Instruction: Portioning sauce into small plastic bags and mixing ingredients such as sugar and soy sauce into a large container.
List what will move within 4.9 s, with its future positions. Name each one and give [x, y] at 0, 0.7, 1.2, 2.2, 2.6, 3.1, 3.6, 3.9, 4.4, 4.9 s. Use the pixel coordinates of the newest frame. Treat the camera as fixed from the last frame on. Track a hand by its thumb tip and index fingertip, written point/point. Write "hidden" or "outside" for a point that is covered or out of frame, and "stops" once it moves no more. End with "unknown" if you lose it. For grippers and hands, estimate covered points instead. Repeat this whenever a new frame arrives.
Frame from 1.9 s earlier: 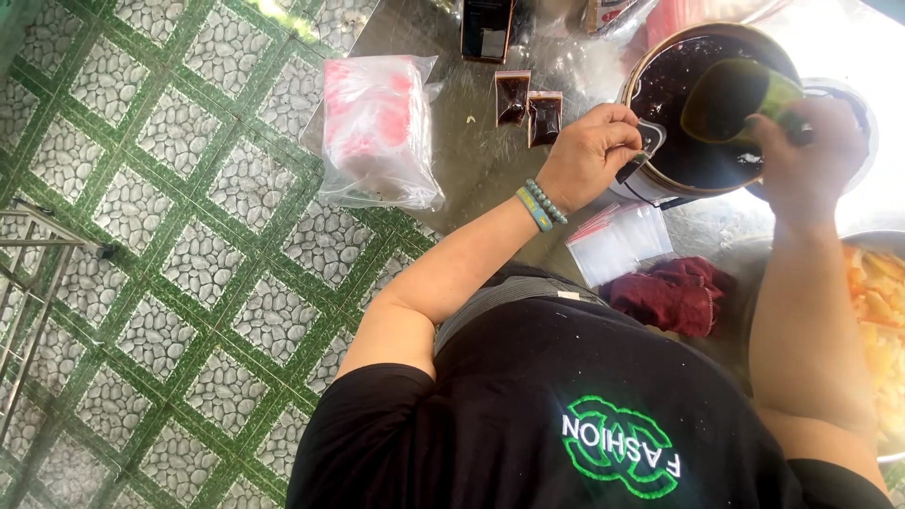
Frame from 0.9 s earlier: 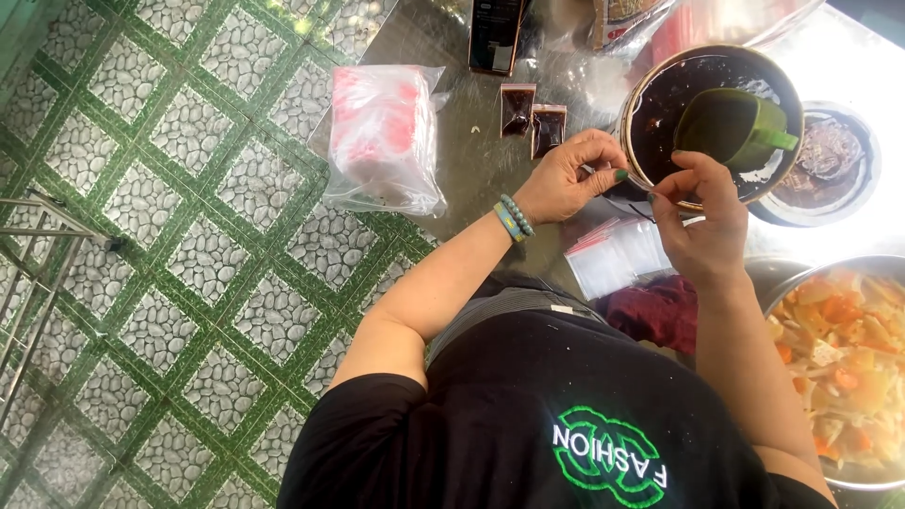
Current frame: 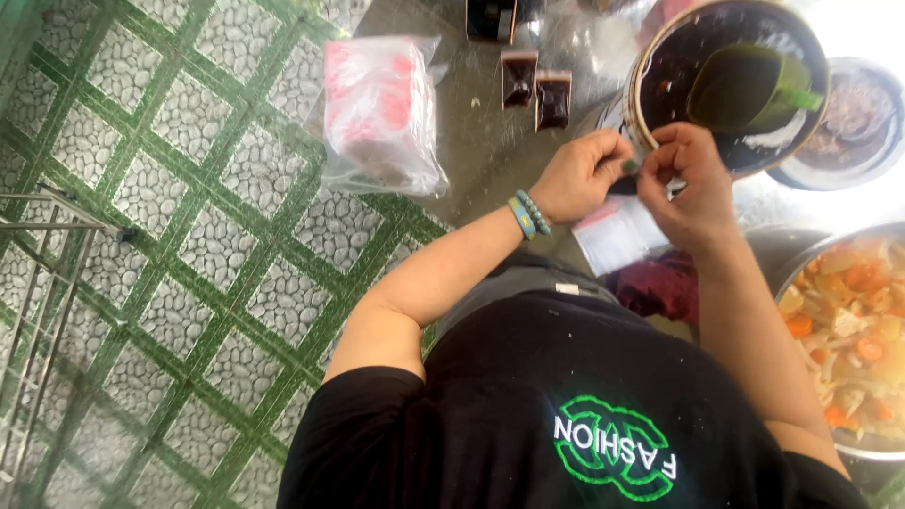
green plastic scoop cup: [747, 88] [747, 88] [747, 88] [747, 88] [747, 88] [747, 88] [756, 84] [773, 65] [783, 72] [765, 67]
small zip bag for sauce: [629, 175] [583, 90] stops
small zip bag for sauce: hidden [595, 231] [597, 207] [604, 208] [605, 210] [617, 207] [621, 160] [630, 152] [655, 127] [657, 132]
left hand: [626, 159]/[623, 156] [568, 131]/[569, 114] [594, 198]/[597, 204] [602, 196]/[600, 205] [603, 210]/[592, 218] [601, 219]/[626, 206] [609, 165]/[611, 160] [615, 154]/[620, 149] [635, 135]/[641, 128] [646, 127]/[654, 119]
right hand: [645, 174]/[662, 135] [605, 231]/[597, 213] [608, 214]/[607, 204] [612, 209]/[605, 204] [616, 207]/[617, 198] [633, 207]/[630, 202] [779, 122]/[822, 99] [777, 105]/[798, 94] [817, 103]/[843, 85] [793, 106]/[830, 101]

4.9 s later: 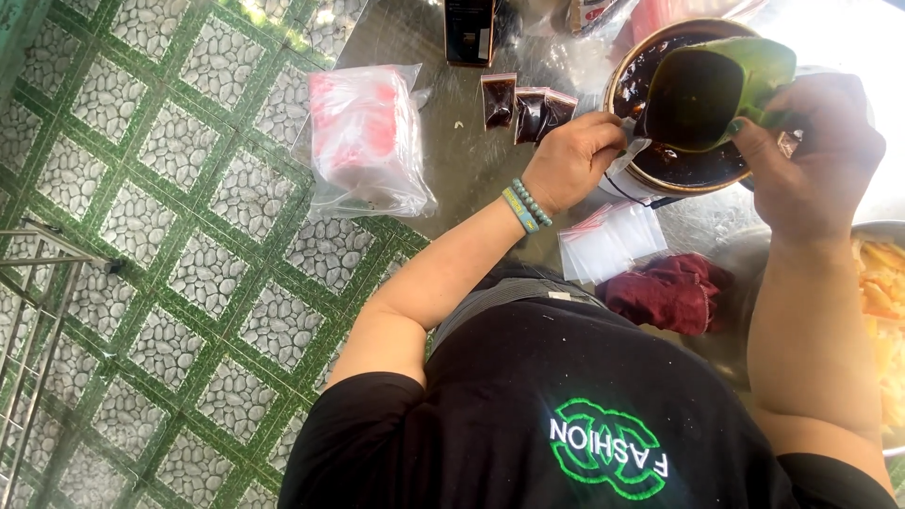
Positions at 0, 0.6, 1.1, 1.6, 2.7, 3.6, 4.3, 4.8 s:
green plastic scoop cup: [715, 93] [722, 83] [712, 109] [704, 119] stops
small zip bag for sauce: [626, 153] [623, 147] [614, 151] [619, 164] [611, 190] [621, 191] [618, 214] [610, 210]
left hand: [616, 148]/[622, 141] [612, 149]/[614, 144] [602, 152]/[604, 147] [603, 161]/[610, 148] [608, 179]/[606, 171] [619, 178]/[618, 177] [616, 211]/[625, 193] [603, 195]/[608, 190]
right hand: [743, 126]/[774, 121] [778, 114]/[795, 100] [734, 140]/[754, 130] [625, 175]/[629, 168] [631, 191]/[642, 155] [631, 186]/[646, 155] [631, 193]/[661, 173] [635, 207]/[662, 186]

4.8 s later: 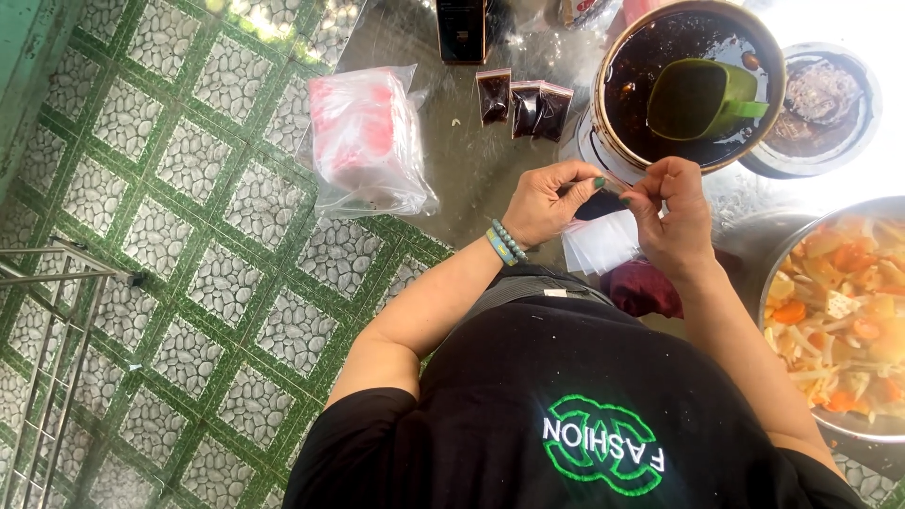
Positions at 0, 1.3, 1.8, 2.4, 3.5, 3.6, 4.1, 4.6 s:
small zip bag for sauce: [605, 198] [530, 129] stops
dark red cloth: [645, 287] [645, 287] [660, 277] [656, 286] [676, 283] stops
left hand: [594, 182]/[600, 177] [551, 185]/[544, 163] [575, 230]/[569, 214] [586, 219]/[600, 214] [600, 204]/[603, 206] [600, 204]/[603, 206] [594, 205]/[593, 210] [592, 221]/[581, 231]
right hand: [630, 193]/[656, 170] [724, 348]/[730, 307] [664, 300]/[676, 269] [652, 274]/[668, 239] [610, 219]/[609, 205] [611, 219]/[609, 205] [606, 212]/[607, 202] [603, 221]/[599, 207]

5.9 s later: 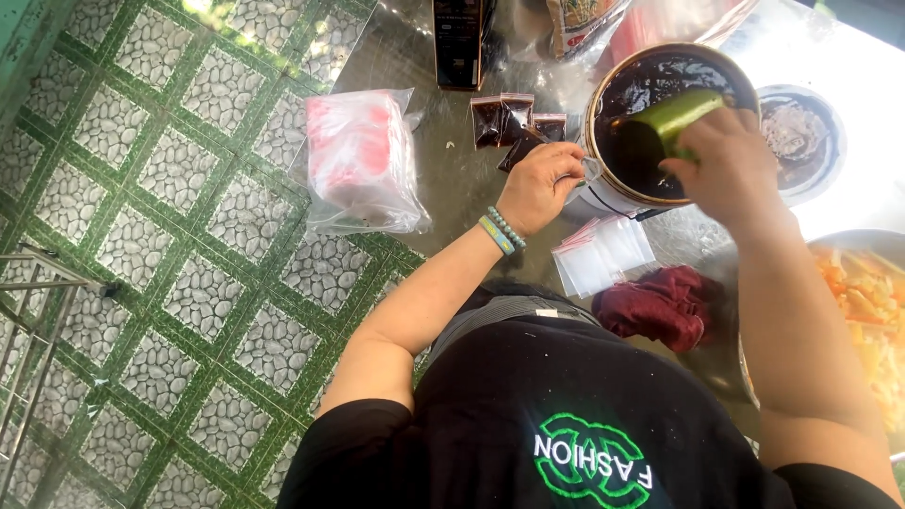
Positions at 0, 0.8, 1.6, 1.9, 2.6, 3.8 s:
green plastic scoop cup: [672, 124] [693, 103] [725, 93] [699, 136] [691, 146] [691, 146]
small zip bag for sauce: [585, 173] [608, 164] [604, 168] [593, 169] [598, 180] [597, 208]
left hand: [576, 179]/[577, 174] [597, 169]/[600, 161] [593, 169]/[595, 162] [582, 170]/[584, 162] [581, 171]/[593, 154] [593, 194]/[587, 194]
right hand: [672, 159]/[689, 147] [708, 143]/[746, 131] [778, 125]/[784, 119] [715, 150]/[742, 143] [617, 188]/[616, 179] [608, 208]/[622, 170]

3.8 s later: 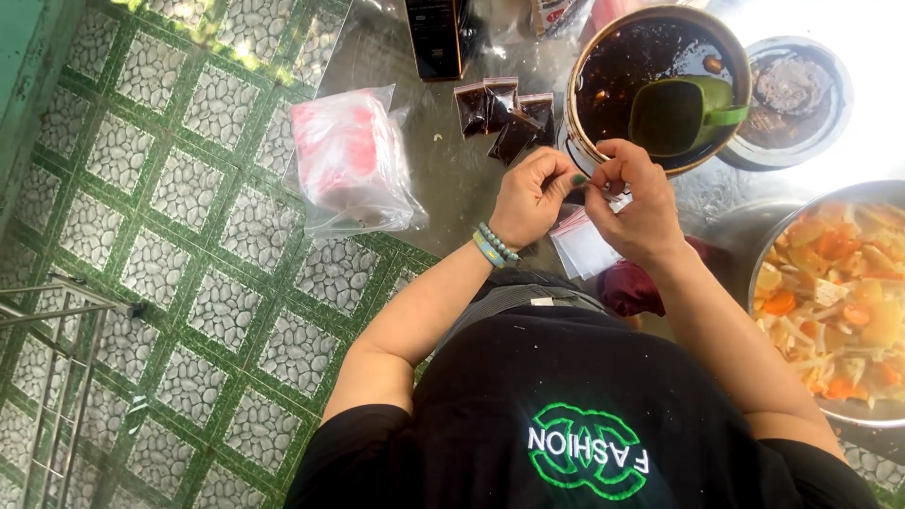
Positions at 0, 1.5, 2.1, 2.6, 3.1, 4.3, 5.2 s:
green plastic scoop cup: [680, 116] [725, 34] outside [840, 99] [844, 117] [836, 106] [836, 106]
small zip bag for sauce: [584, 189] [514, 156] stops
sauce-coated spoon: hidden hidden hidden hidden hidden [591, 86] [714, 137]
left hand: [576, 175]/[571, 176] [491, 157]/[490, 152] [585, 74]/[566, 77] [578, 73]/[580, 75] [593, 74]/[588, 58] [502, 94]/[501, 94] [507, 113]/[506, 113]
right hand: [594, 188]/[602, 147] [707, 99]/[716, 103] outside [823, 122]/[826, 115] [794, 160]/[823, 148] [590, 100]/[588, 76] [754, 147]/[744, 139]

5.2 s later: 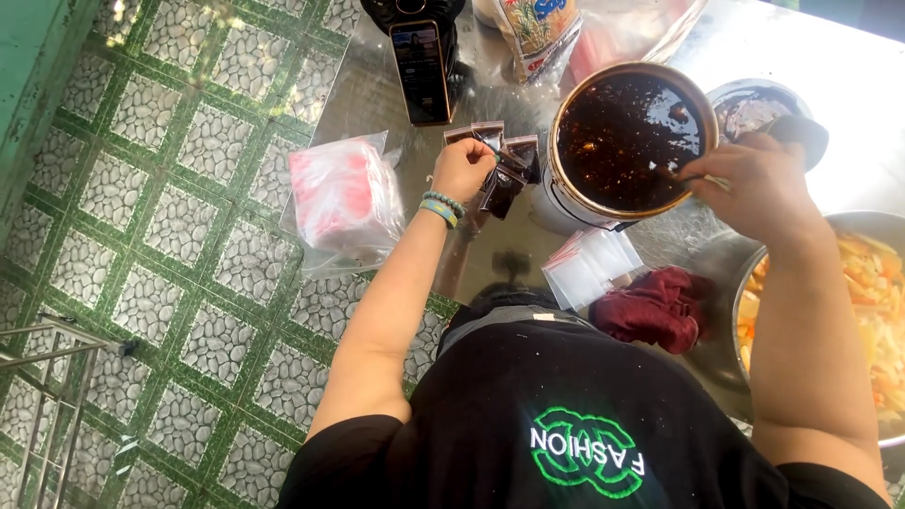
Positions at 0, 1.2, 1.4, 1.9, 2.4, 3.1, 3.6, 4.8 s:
dark red cloth: [649, 308] [650, 291] [641, 295] [634, 297] [638, 300] [652, 343] stops
printed bag of brown sugar: [539, 30] [539, 30] [539, 30] outside [551, 15] [769, 196] [871, 215] [800, 173]
left hand: [490, 158]/[489, 157] [621, 302]/[627, 294] [600, 296]/[610, 274] [508, 4]/[488, 12] [529, 8]/[528, 11] [725, 61]/[727, 75] [753, 58]/[717, 8] [685, 69]/[701, 62]
right hand: [700, 185]/[692, 178] [649, 326]/[657, 300] [656, 318]/[667, 316] [653, 319]/[668, 313] [664, 324]/[659, 308] [611, 248]/[715, 163] [787, 243]/[856, 192] [786, 217]/[824, 175]

